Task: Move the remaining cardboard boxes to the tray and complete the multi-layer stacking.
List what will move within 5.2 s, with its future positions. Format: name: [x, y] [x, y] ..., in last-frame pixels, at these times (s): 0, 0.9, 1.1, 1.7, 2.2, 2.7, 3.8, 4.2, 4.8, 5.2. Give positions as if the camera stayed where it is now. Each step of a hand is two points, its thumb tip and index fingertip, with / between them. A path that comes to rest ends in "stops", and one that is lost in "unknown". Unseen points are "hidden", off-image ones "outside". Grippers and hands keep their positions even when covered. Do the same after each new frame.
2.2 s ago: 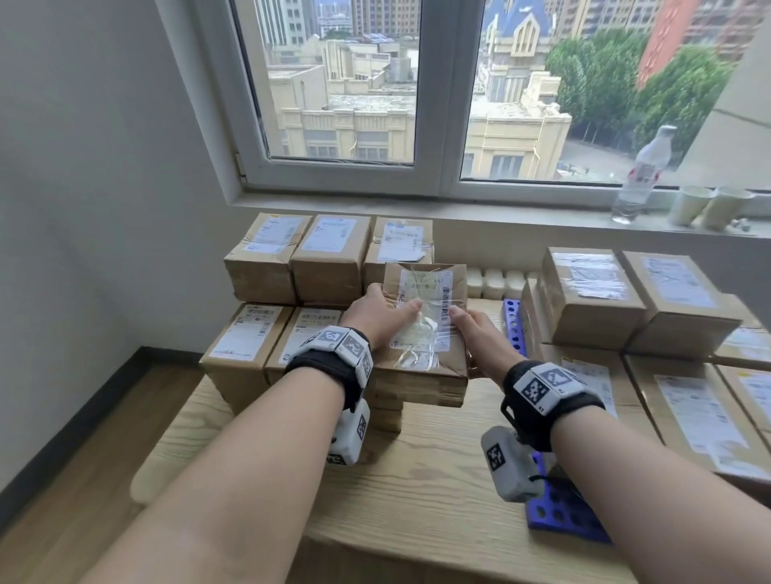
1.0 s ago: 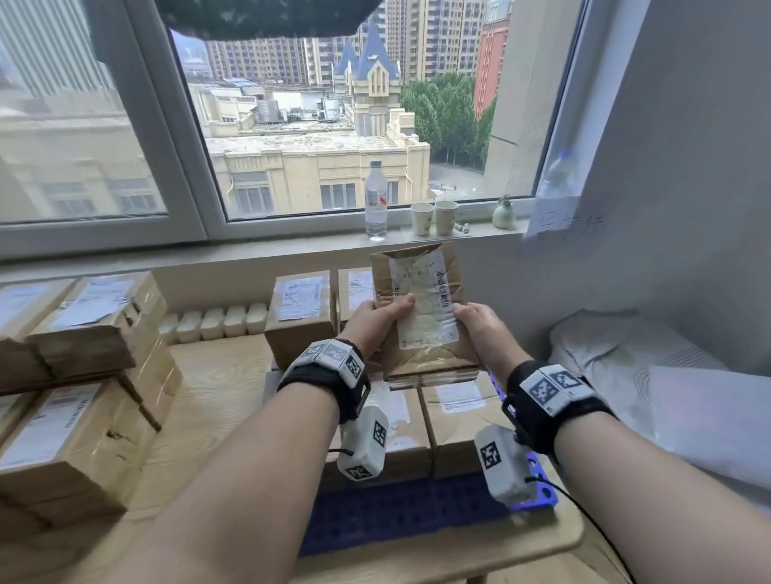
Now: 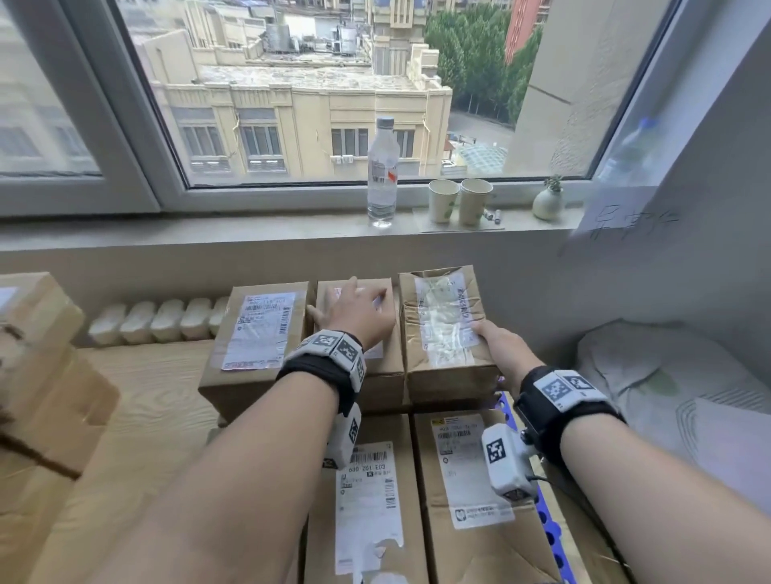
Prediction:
left hand: [386, 308]/[388, 287] [402, 313]/[392, 288] [397, 321]/[388, 299] [354, 411]/[346, 375] [194, 476]/[199, 421] outside outside outside outside outside
right hand: [471, 323]/[463, 341] [434, 330]/[440, 315] [429, 335]/[434, 315] [399, 433]/[404, 399] [247, 483]/[263, 451] outside outside outside outside outside

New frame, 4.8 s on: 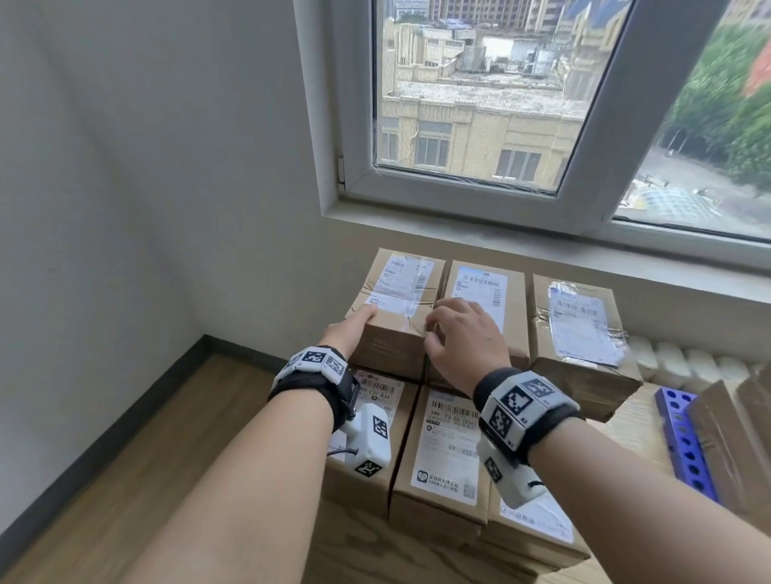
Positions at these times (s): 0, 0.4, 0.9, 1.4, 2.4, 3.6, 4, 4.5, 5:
taped cardboard box with a yellow-cornered label: [398, 307] [384, 308] [390, 268] [515, 342] outside outside outside outside outside
left hand: [383, 304]/[366, 328] [358, 305]/[352, 323] [335, 290]/[341, 304] [452, 362]/[467, 367] outside outside outside outside/[765, 466] [613, 432]/[596, 402]
right hand: [427, 327]/[425, 323] [423, 318]/[424, 312] [416, 272]/[434, 274] [565, 377]/[559, 372] outside outside outside outside [689, 468]/[668, 443]

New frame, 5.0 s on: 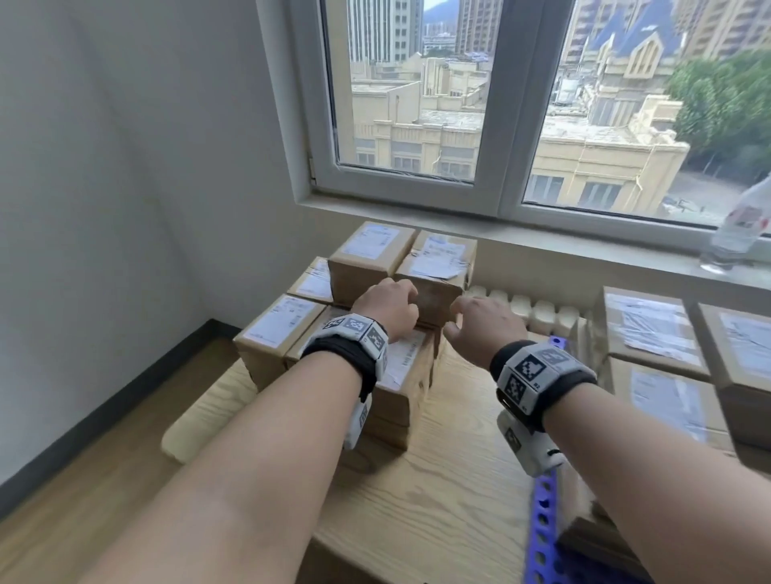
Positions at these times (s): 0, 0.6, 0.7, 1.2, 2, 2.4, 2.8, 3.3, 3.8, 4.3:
cardboard box with a blue-topped barcode label: [370, 258] [370, 258] [370, 258] [367, 257] [355, 210] [413, 205] [554, 283] outside outside outside
left hand: [410, 302]/[414, 292] [343, 241]/[345, 230] [346, 245]/[344, 234] [362, 245]/[359, 265] [332, 194]/[339, 215] [390, 188]/[398, 206] [531, 260]/[538, 275] outside outside outside
right hand: [448, 318]/[451, 313] [375, 256]/[388, 250] [377, 255]/[390, 251] [372, 255]/[391, 254] [364, 206]/[384, 204] [418, 192]/[453, 212] [603, 282]/[612, 293] outside outside outside

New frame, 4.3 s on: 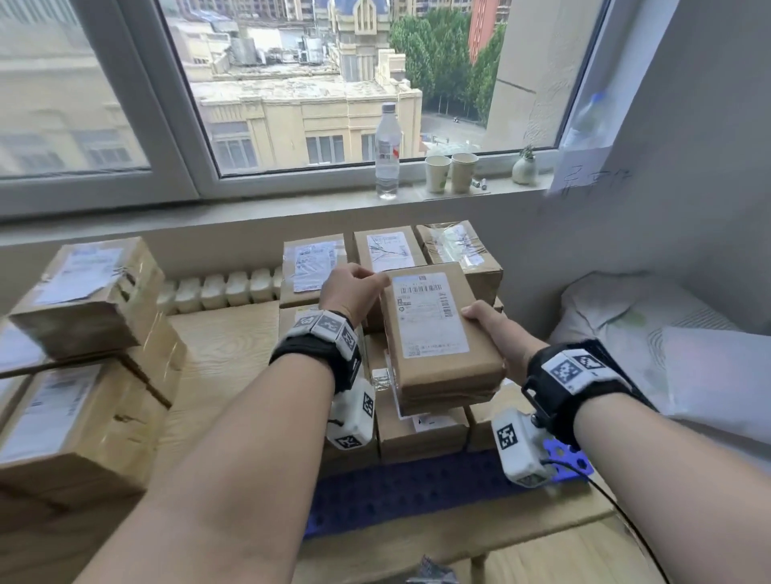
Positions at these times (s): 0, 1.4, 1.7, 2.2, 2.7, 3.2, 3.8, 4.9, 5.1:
cardboard box with a blue-topped barcode label: [436, 334] [409, 350] [406, 349] [408, 341] stops
worn cardboard box with a peeling label: [90, 293] [90, 293] [90, 293] [90, 293] [90, 293] [90, 293] [70, 295] [47, 295] [36, 316]
left hand: [389, 275]/[382, 280] [391, 321]/[361, 294] [382, 318]/[365, 299] [296, 357]/[282, 334] [125, 404]/[119, 382] outside outside [5, 285]/[56, 305] outside/[55, 315]
right hand: [458, 309]/[451, 323] [422, 321]/[433, 329] [413, 326]/[420, 295] [336, 359]/[335, 340] [166, 410]/[179, 388] [17, 415]/[48, 395] [67, 308]/[102, 292] [44, 292]/[102, 301] [25, 316]/[95, 318]

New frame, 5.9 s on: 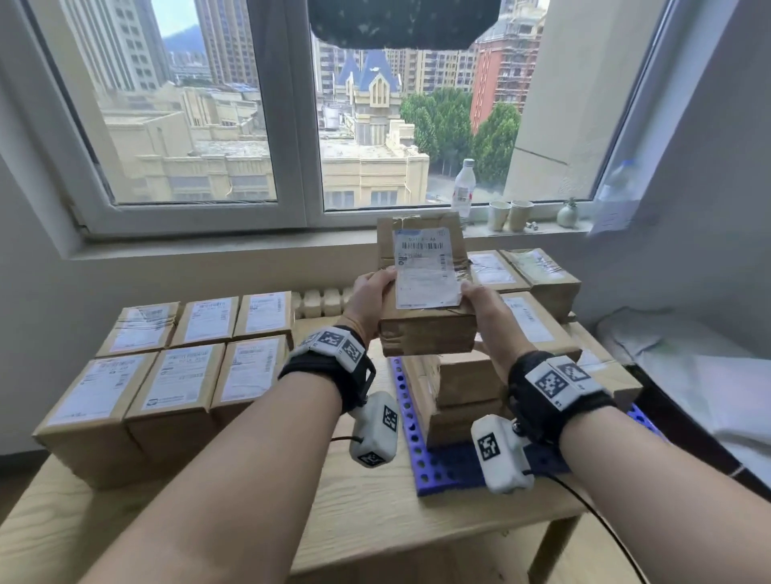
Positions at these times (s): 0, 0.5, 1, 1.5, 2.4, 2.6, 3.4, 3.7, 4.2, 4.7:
worn cardboard box with a peeling label: [425, 283] [574, 261] [606, 306] [586, 332] [587, 316] stops
cardboard box with a red-marked barcode label: [96, 406] [96, 406] [96, 406] [96, 406] [96, 406] [96, 406] [96, 406] [96, 406] [96, 406] [124, 401]
left hand: [395, 266]/[394, 278] [542, 259]/[538, 268] [566, 275]/[556, 283] [548, 319]/[528, 296] [542, 307]/[519, 286] [520, 306]/[496, 287] [271, 392]/[251, 369] [170, 416]/[154, 398] [92, 379]/[76, 364] [111, 375]/[92, 391]
right hand: [459, 276]/[447, 291] [616, 260]/[598, 266] [629, 301]/[616, 312] [602, 323]/[592, 329] [573, 305]/[570, 287] [544, 305]/[541, 285] [297, 388]/[299, 363] [205, 417]/[209, 388] [119, 381]/[127, 360] [130, 372]/[140, 361]

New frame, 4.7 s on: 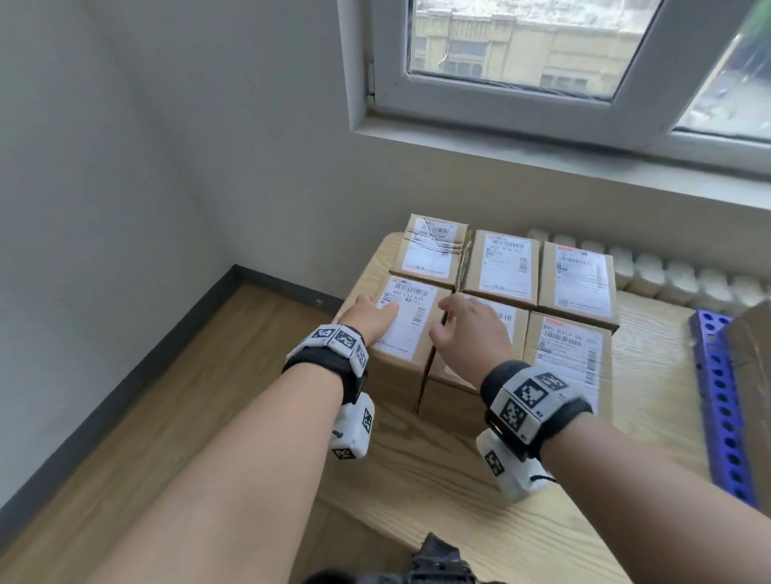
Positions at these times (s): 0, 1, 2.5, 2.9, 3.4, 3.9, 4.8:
cardboard box with a red-marked barcode label: [404, 329] [390, 311] outside outside outside outside outside
left hand: [403, 301]/[373, 300] [378, 278]/[371, 285] outside outside outside outside outside
right hand: [436, 319]/[439, 301] [407, 304]/[421, 292] outside outside outside outside outside

